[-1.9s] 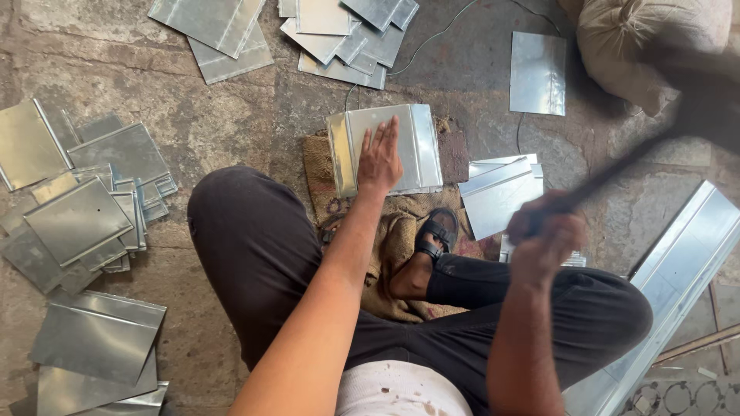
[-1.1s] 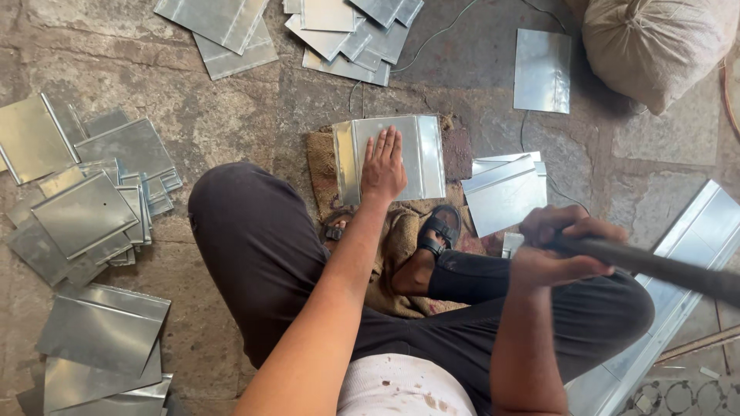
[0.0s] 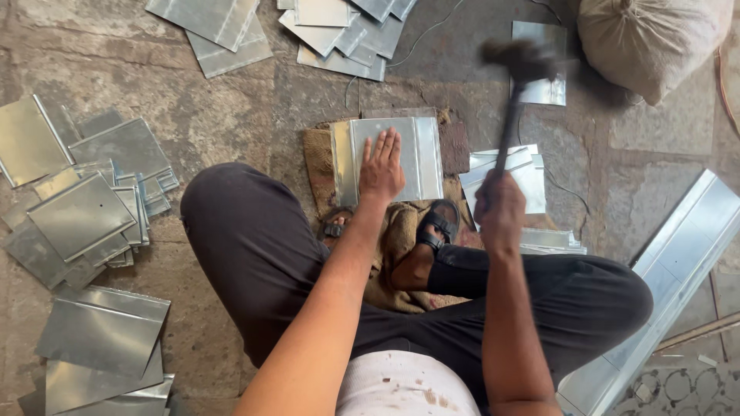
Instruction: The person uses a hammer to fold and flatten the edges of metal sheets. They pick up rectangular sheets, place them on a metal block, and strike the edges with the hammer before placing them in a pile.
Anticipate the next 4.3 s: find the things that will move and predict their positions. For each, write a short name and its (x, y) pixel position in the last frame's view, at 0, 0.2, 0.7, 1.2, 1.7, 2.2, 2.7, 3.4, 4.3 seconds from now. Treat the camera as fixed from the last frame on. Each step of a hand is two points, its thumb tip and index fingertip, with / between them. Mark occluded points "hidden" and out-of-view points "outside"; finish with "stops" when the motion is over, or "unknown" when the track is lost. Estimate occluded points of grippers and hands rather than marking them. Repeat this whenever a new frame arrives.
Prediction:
hammer: (512, 110) (659, 212) (607, 101) (452, 131) (449, 144) (437, 159) (436, 162) (446, 191) (462, 172)
rectangular metal sheet with creased edges: (386, 162) (386, 164) (386, 164) (386, 162) (385, 161) (385, 145) (381, 134) (380, 133) (377, 151)
left hand: (394, 156)/(397, 127) (394, 158)/(398, 128) (396, 161)/(398, 130) (395, 160)/(397, 129) (395, 154)/(398, 124) (395, 141)/(399, 109) (392, 127)/(396, 95) (390, 127)/(391, 94) (386, 138)/(378, 95)
right hand: (498, 186)/(478, 195) (558, 220)/(537, 198) (538, 169)/(514, 178) (461, 169)/(452, 185) (456, 178)/(449, 192) (455, 185)/(447, 199) (448, 195)/(440, 211) (446, 212)/(441, 222) (460, 190)/(442, 209)

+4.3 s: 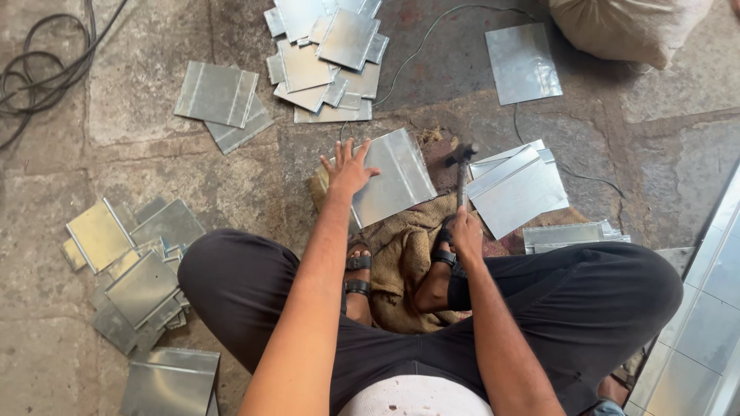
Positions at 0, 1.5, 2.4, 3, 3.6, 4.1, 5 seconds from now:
hammer: (462, 181) (443, 162) (456, 194) (450, 185) (448, 182) (445, 188) (536, 177)
rectangular metal sheet with creased edges: (377, 180) (366, 177) (364, 168) (336, 145) (357, 172) (376, 180) (376, 169)
left hand: (382, 167)/(367, 131) (391, 162)/(377, 136) (391, 158)/(360, 122) (307, 125)/(302, 129) (319, 183)/(321, 184) (369, 206)/(369, 214) (385, 160)/(375, 136)
right hand: (464, 199)/(453, 222) (449, 199)/(448, 212) (456, 210)/(445, 235) (441, 197)/(435, 217) (440, 192)/(423, 209) (435, 190)/(434, 196) (486, 219)/(476, 214)

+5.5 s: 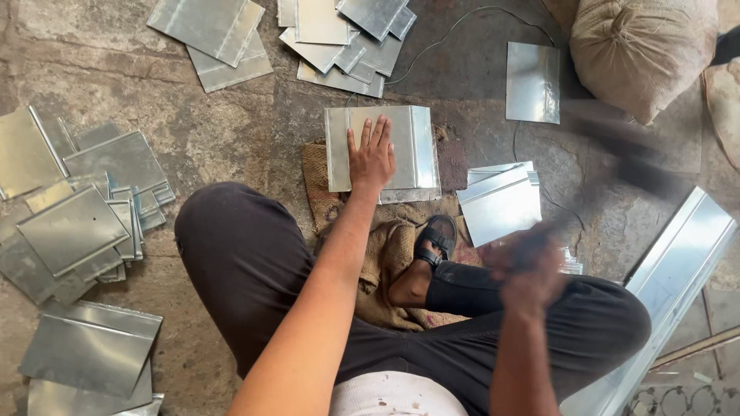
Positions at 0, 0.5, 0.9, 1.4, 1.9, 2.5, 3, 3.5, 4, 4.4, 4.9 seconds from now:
hammer: (590, 194) (448, 193) (611, 341) (654, 255) (463, 178) (435, 198) (596, 261) (449, 178) (428, 188) (436, 188) (428, 183)
right hand: (531, 248)/(514, 235) (461, 233)/(451, 251) (535, 304)/(520, 263) (561, 270)/(535, 257) (468, 222)/(455, 234) (460, 226)/(450, 237) (516, 256)/(498, 240) (438, 219)/(431, 230) (421, 208)/(416, 233) (429, 208)/(421, 234) (422, 213)/(424, 216)

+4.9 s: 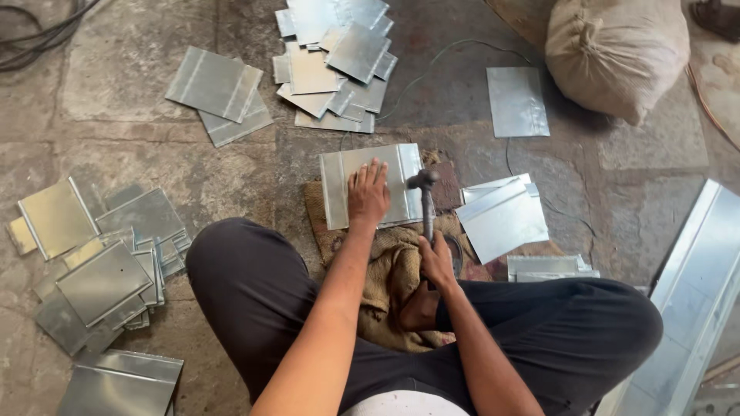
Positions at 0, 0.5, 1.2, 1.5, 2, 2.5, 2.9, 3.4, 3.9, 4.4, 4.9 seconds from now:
hammer: (427, 206) (504, 213) (472, 203) (452, 186) (437, 205) (472, 178) (506, 218) (608, 200) (529, 146) (436, 185) (464, 188)
rectangular metal sheet with creased edges: (372, 186) (376, 187) (377, 185) (380, 185) (375, 195) (376, 195) (376, 196) (376, 195) (378, 195) (379, 206) (380, 207)
left hand: (386, 181)/(385, 157) (385, 178)/(378, 151) (386, 181)/(382, 156) (387, 183)/(383, 156) (388, 182)/(383, 166) (387, 184)/(383, 158) (385, 185)/(384, 159) (388, 181)/(386, 157) (389, 185)/(388, 159) (392, 195)/(389, 169) (392, 196)/(389, 171)
right hand: (424, 236)/(427, 239) (472, 236)/(458, 231) (462, 229)/(458, 226) (451, 223)/(444, 234) (435, 225)/(438, 234) (474, 229)/(458, 231) (482, 241)/(470, 237) (527, 238)/(508, 226) (501, 211)/(481, 219) (456, 204)/(450, 216) (473, 204)/(462, 213)

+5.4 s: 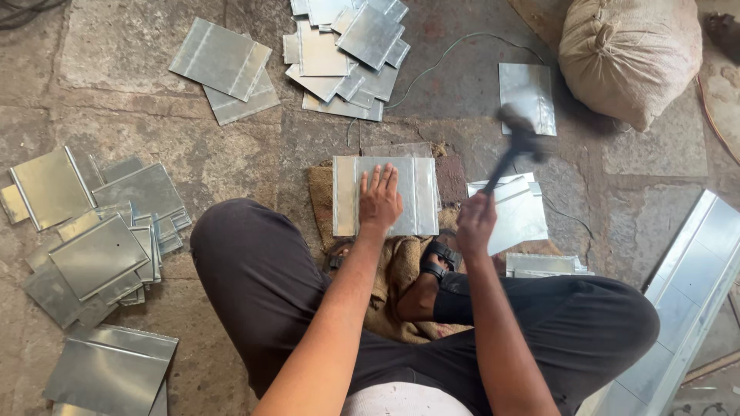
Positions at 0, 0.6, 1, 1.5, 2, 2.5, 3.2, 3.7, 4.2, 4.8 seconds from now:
hammer: (504, 162) (445, 192) (447, 197) (483, 172) (460, 194) (455, 195) (448, 199) (451, 204) stops
rectangular metal sheet with creased edges: (385, 196) (380, 180) (380, 179) (381, 178) (381, 178) (378, 173) (218, 77) stops
rectangular metal sheet with creased edges: hidden hidden hidden hidden hidden hidden hidden (564, 276) (564, 276) (555, 324)
left hand: (398, 185)/(396, 160) (394, 171)/(389, 141) (395, 171)/(388, 143) (396, 172)/(386, 145) (369, 152)/(365, 138) (331, 161)/(331, 163) (332, 168)/(318, 159) (341, 172)/(337, 163) (326, 170)/(325, 160) (324, 183)/(324, 171)
right hand: (480, 190)/(469, 197) (445, 208)/(446, 226) (446, 213)/(436, 231) (467, 206)/(460, 209) (459, 204)/(443, 215) (444, 203)/(436, 213) (408, 207)/(424, 215) (462, 212)/(484, 199) (611, 329)/(626, 326) (528, 351)/(524, 361)

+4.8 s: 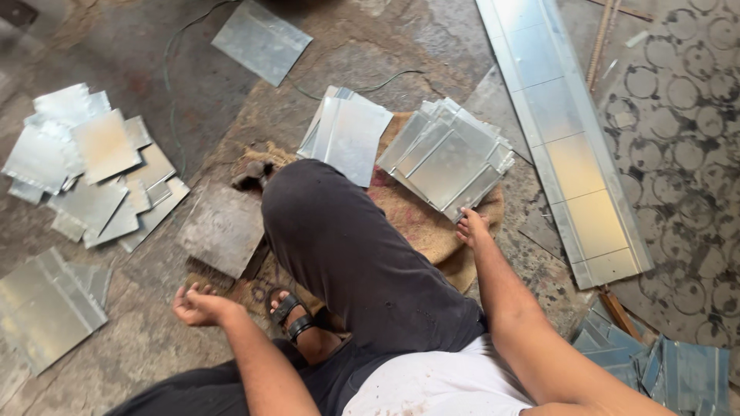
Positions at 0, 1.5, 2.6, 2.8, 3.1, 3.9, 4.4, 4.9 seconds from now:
hammer: (260, 181) (260, 181) (288, 182) (276, 195) (275, 183) (276, 185) (288, 197) (291, 204)
rectangular metal sheet with creased edges: (454, 165) (216, 237) (217, 230) stops
left hand: (184, 292)/(174, 285) (230, 227)/(214, 217) (228, 205)/(209, 190) (225, 205)/(207, 189) (228, 202)/(213, 189) stops
right hand: (467, 200)/(476, 206) (239, 193)/(238, 175) (306, 196)/(298, 170) (303, 204)/(296, 183) (294, 200)/(281, 172) (294, 200)/(284, 178) (311, 210)/(301, 191) (313, 212)/(308, 195)

